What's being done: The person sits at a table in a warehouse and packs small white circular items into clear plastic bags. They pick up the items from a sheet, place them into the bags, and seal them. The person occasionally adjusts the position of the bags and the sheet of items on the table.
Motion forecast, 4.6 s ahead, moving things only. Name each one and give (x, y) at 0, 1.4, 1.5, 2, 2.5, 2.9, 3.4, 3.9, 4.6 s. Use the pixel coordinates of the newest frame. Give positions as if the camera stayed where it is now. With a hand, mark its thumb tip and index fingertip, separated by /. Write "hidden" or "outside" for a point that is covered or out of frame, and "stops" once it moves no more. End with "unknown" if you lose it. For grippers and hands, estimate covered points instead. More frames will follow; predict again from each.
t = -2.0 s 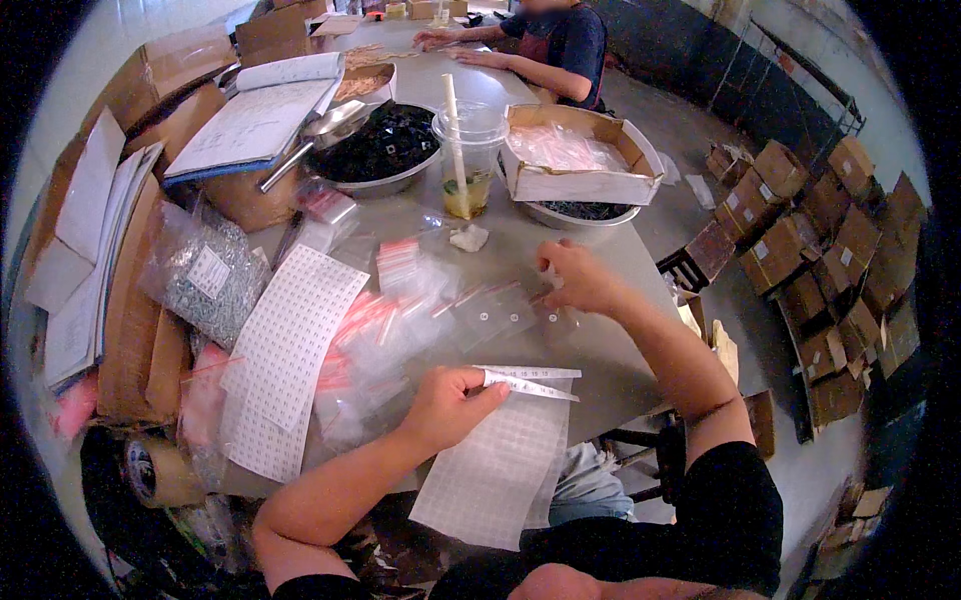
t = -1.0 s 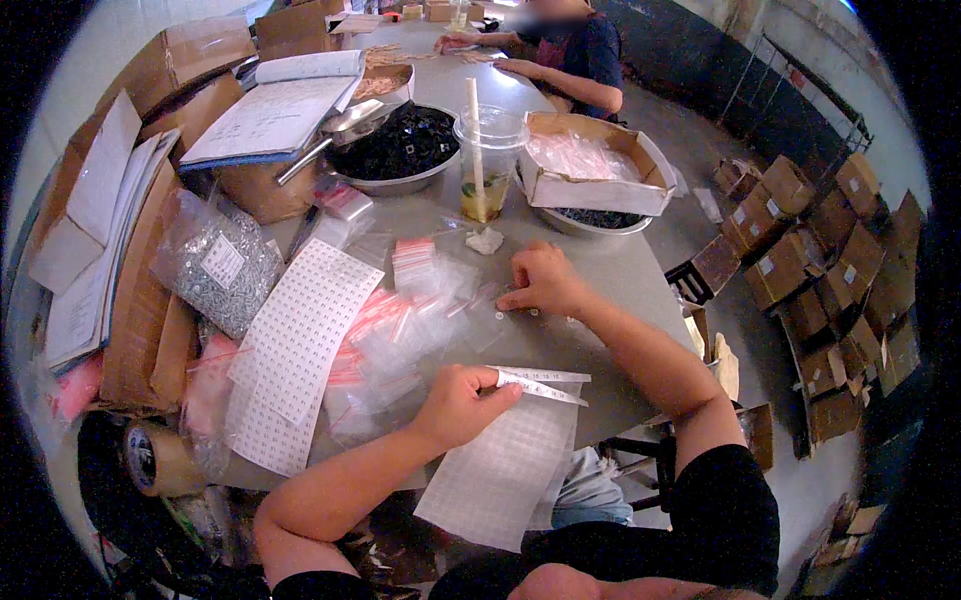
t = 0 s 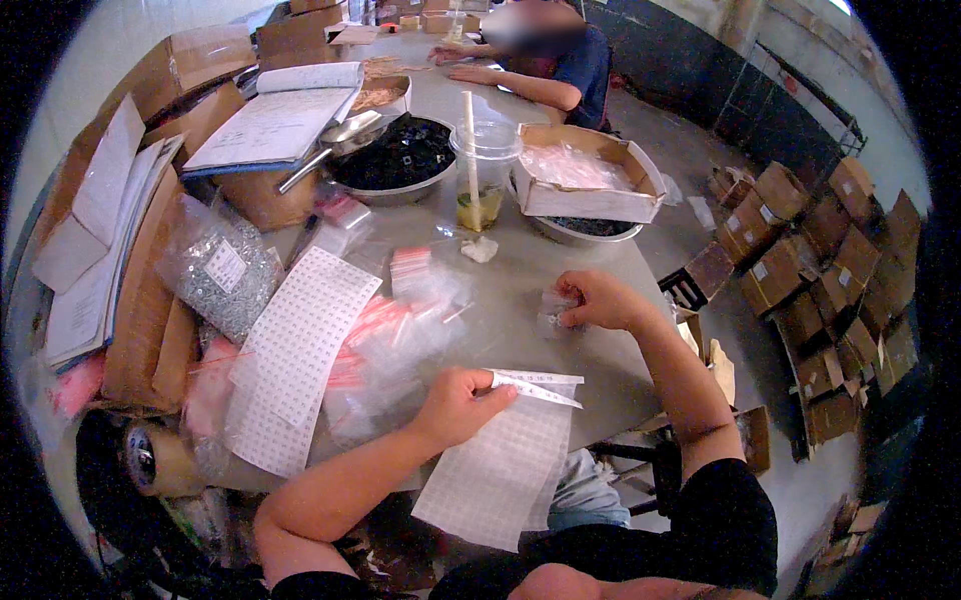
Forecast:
small clear zip bag: hidden hidden hidden (490, 311) (493, 314) (504, 317) (517, 319) stops
small clear zip bag: hidden hidden hidden hidden hidden (439, 332) (453, 353) stops
left hand: (513, 392)/(507, 394) (505, 383)/(483, 396) (503, 386)/(477, 399) (525, 411)/(514, 410) (527, 409)/(516, 407) (527, 415)/(516, 414) (525, 415)/(526, 408) (520, 415)/(520, 407) (518, 410)/(516, 403)
right hand: (566, 323)/(564, 302) (544, 392)/(549, 381) (541, 371)/(543, 362) (507, 310)/(502, 290) (492, 321)/(492, 302) (442, 342)/(443, 328) (527, 370)/(523, 340) (553, 390)/(552, 377) (554, 352)/(551, 342)

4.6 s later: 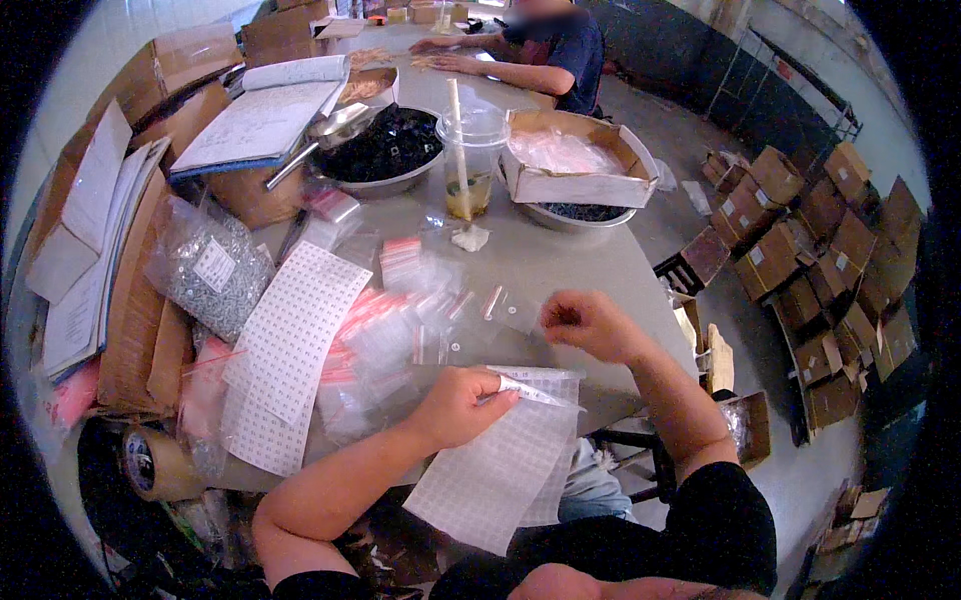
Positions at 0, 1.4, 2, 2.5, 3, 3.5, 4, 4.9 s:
small clear zip bag: (512, 309) (512, 305) (483, 326) (533, 225) hidden hidden hidden hidden
small clear zip bag: (446, 345) (460, 337) (477, 333) (531, 230) hidden hidden hidden hidden
left hand: (514, 401)/(511, 394) (523, 404)/(510, 402) (523, 410)/(506, 409) (520, 407)/(504, 406) (511, 389)/(503, 395) (507, 379)/(497, 394) (505, 372)/(504, 385) (521, 389)/(503, 403)
right hand: (549, 341)/(545, 330) (488, 318)/(497, 289) (487, 351)/(483, 325) (550, 214)/(563, 204) (553, 218)/(548, 196) (521, 386)/(523, 366) (524, 374)/(526, 365) (458, 315)/(449, 297)

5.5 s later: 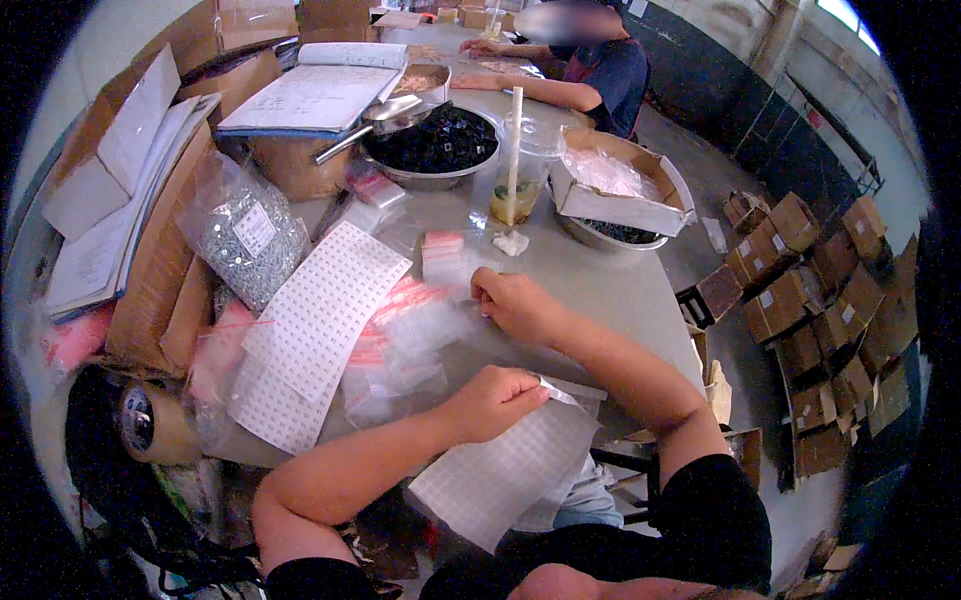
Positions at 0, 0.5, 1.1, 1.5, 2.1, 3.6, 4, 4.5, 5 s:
small clear zip bag: (488, 316) (542, 342) (542, 342) (542, 342) (542, 342) (542, 342) (542, 342) (572, 336) (597, 188)
small clear zip bag: hidden hidden (500, 319) (499, 324) (499, 324) (514, 323) (544, 302) (561, 317) (587, 183)
left hand: (547, 395)/(526, 403) (548, 401)/(530, 405) (543, 401)/(522, 407) (537, 412)/(510, 412) (539, 421)/(514, 418) (541, 416)/(520, 418) (543, 417)/(522, 418) (541, 416)/(519, 417) (539, 408)/(522, 414)
right hand: (485, 308)/(484, 292) (522, 331)/(524, 312) (521, 334)/(523, 312) (559, 394)/(554, 370) (552, 392)/(558, 381) (508, 326)/(512, 314) (529, 321)/(545, 280) (560, 341)/(563, 300) (595, 201)/(607, 189)

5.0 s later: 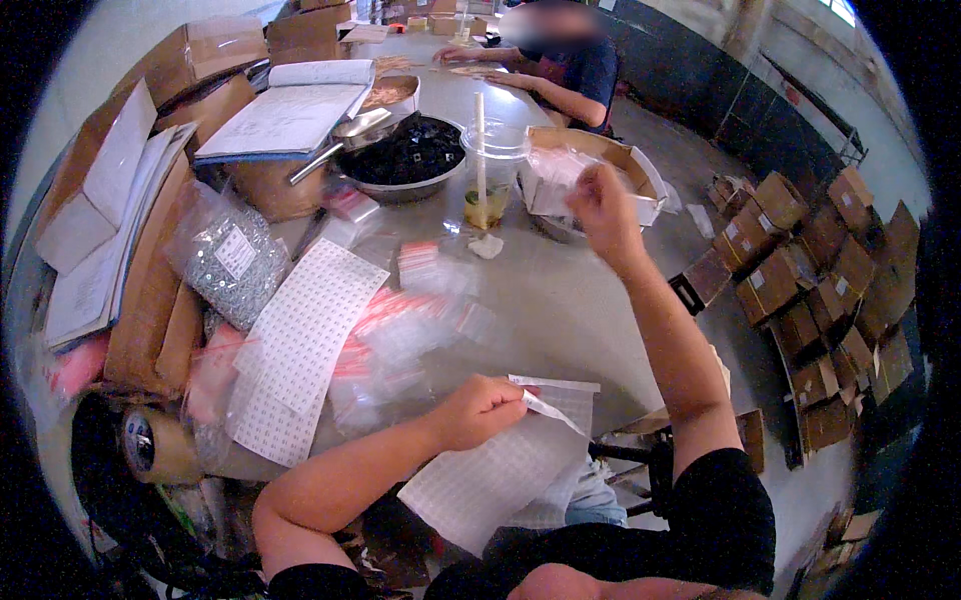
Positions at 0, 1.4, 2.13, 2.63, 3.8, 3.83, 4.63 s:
used sticker backing sheets: (494, 471) (513, 467) (514, 465) (514, 465) (502, 379) (499, 370) (724, 320)
small clear zip bag: (479, 322) (479, 322) (489, 316) (515, 318) hidden hidden hidden
left hand: (525, 408)/(509, 415) (512, 426)/(514, 418) (515, 423)/(529, 413) (518, 422)/(535, 410) (448, 339)/(442, 312) (444, 340)/(436, 312) (427, 340)/(423, 314)
right hand: (569, 199)/(581, 186) (524, 382)/(524, 365) (501, 330)/(503, 311) (510, 316)/(520, 305) (527, 326)/(491, 328) (526, 337)/(490, 327) (704, 341)/(713, 327)

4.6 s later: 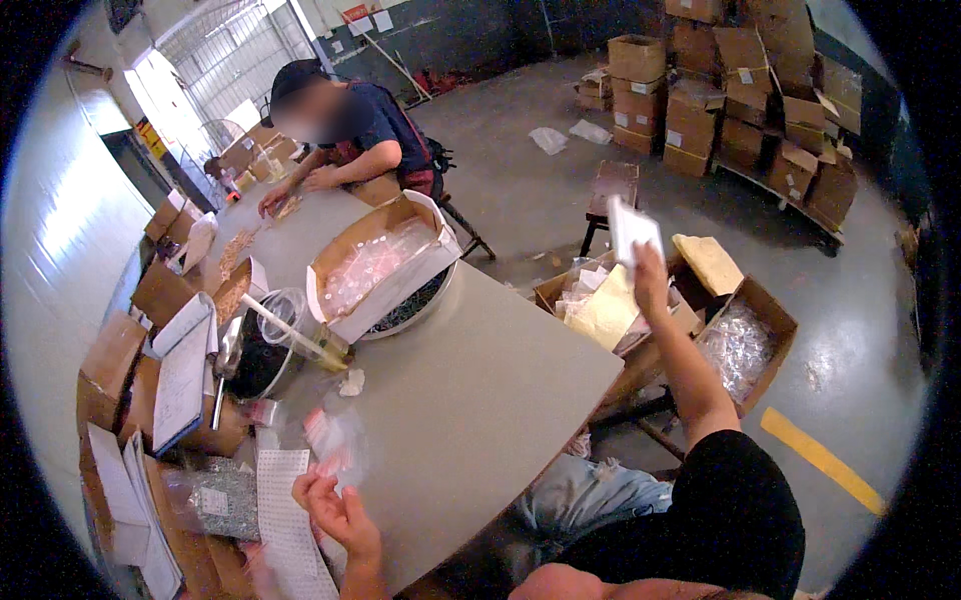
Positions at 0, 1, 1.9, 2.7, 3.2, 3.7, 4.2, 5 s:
used sticker backing sheets: (634, 240) (615, 310) stops
pile of clear red-striped zip bags: (336, 447) (336, 447) (336, 447) (336, 447) (336, 447) (336, 447) (336, 447) (339, 503)
left hand: (349, 493)/(329, 480) (241, 540)/(229, 538) (414, 550)/(351, 533) (359, 522)/(315, 499) (377, 513)/(314, 488) (374, 480)/(326, 454) (363, 407)/(329, 384) (421, 428)/(389, 410)
right hand: (633, 271)/(632, 251) (451, 538)/(406, 538) (384, 456)/(366, 429) (502, 393)/(496, 371) (502, 400)/(496, 378) (514, 390)/(510, 371) (515, 375)/(512, 360) (513, 383)/(504, 364)

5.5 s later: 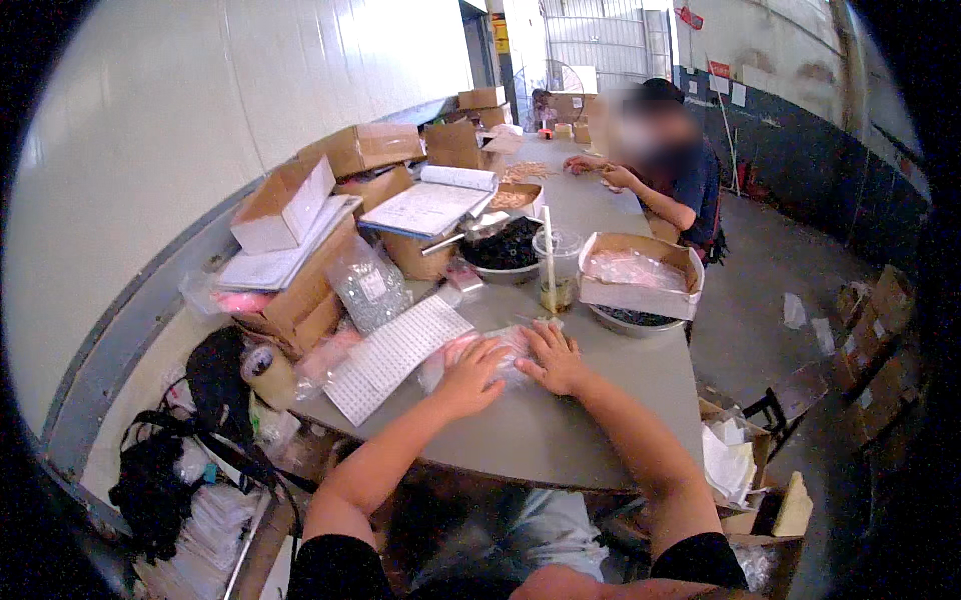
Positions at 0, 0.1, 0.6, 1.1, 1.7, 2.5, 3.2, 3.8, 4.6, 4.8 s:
full white sticker sheet: (402, 346) (402, 346) (406, 349) (386, 313) (368, 283) (392, 354) (407, 441) (450, 501) (391, 500) (371, 506)
full white sticker sheet: (363, 388) (363, 388) (363, 388) (363, 388) (363, 388) (363, 388) (363, 388) (363, 388) (376, 364) (352, 371)
left hand: (495, 380)/(499, 346) (456, 364)/(454, 331) (404, 360)/(384, 319) (364, 318)/(359, 307) (351, 309)/(347, 307) (371, 382)/(368, 366) (382, 460)/(378, 444) (441, 533)/(424, 481) (367, 506)/(365, 492) (357, 507)/(353, 492)
right hand: (519, 365)/(527, 329) (514, 345)/(520, 317) (522, 328)/(523, 313) (522, 325)/(522, 311) (559, 355)/(560, 340) (536, 374)/(538, 347) (515, 446)/(520, 397) (485, 526)/(467, 469) (395, 367)/(408, 354) (397, 398)/(401, 367)

